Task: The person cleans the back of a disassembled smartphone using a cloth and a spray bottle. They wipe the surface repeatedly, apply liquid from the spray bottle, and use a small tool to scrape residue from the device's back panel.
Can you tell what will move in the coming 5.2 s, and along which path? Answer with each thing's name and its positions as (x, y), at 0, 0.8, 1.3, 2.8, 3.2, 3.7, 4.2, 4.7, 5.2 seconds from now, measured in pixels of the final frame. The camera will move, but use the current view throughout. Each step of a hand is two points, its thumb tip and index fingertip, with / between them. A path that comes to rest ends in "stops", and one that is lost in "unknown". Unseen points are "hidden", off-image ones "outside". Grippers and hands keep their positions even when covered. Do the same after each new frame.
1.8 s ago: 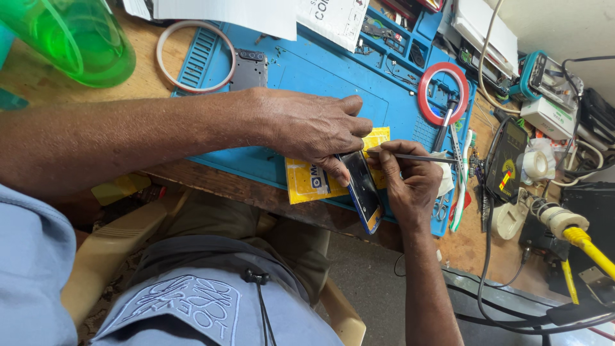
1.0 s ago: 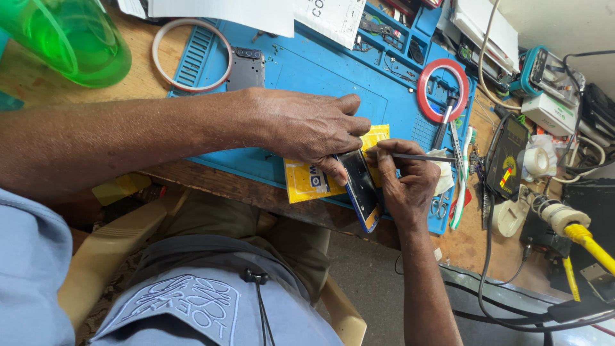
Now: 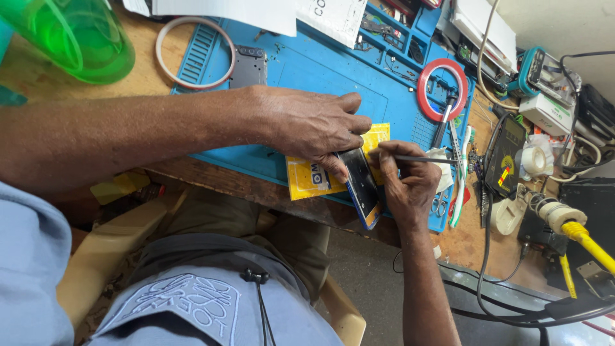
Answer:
disassembled smartphone: (361, 186) (356, 181) (349, 179) (351, 174) (351, 178) (345, 171) (347, 177) stops
thin metal scraping tool: (419, 159) (448, 166) (427, 135) stops
small off-white cloth: (442, 171) (442, 171) (438, 169) (382, 169) (383, 174) (364, 141) (366, 142) (371, 151) (356, 122)
left hand: (343, 185)/(334, 150) (331, 183)/(349, 144) (312, 182)/(360, 137) (319, 170)/(347, 135) (318, 174)/(348, 137) (311, 175)/(343, 125) (338, 134)/(345, 120) (339, 143)/(347, 129) (312, 165)/(345, 128)
right hand: (384, 150)/(383, 144) (411, 158)/(415, 150) (433, 180)/(437, 171) (379, 171)/(383, 168) (380, 175)/(383, 170) (365, 151)/(368, 149) (365, 147)/(368, 144) (374, 149)/(375, 146) (358, 130)/(362, 129)

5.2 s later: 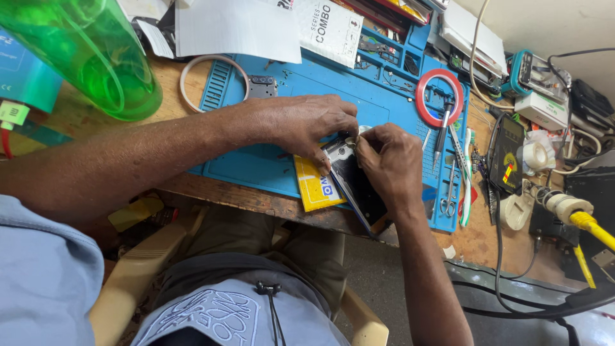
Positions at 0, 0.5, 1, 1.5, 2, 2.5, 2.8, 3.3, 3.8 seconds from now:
small off-white cloth: (359, 136) (370, 161) (372, 168) (358, 145) (372, 159) (364, 152) (359, 151) (381, 176) (374, 166)
right hand: (362, 143)/(365, 142) (368, 158)/(373, 160) (365, 162)/(371, 165) (366, 152)/(372, 153) (370, 153)/(375, 153) (370, 160)/(377, 160) (369, 160)/(373, 158) (380, 172)/(387, 173) (375, 171)/(380, 172)

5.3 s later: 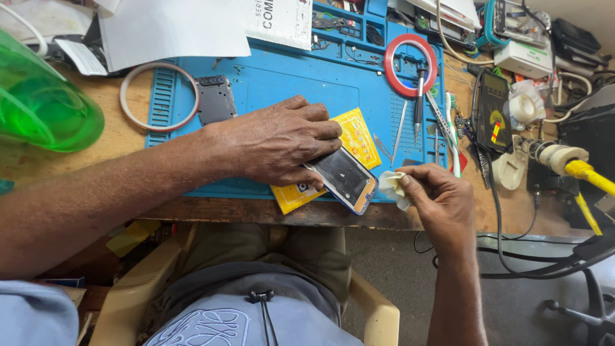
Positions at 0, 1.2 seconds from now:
small off-white cloth: (394, 187) (349, 152)
right hand: (401, 179)/(399, 172) (360, 150)/(362, 146)

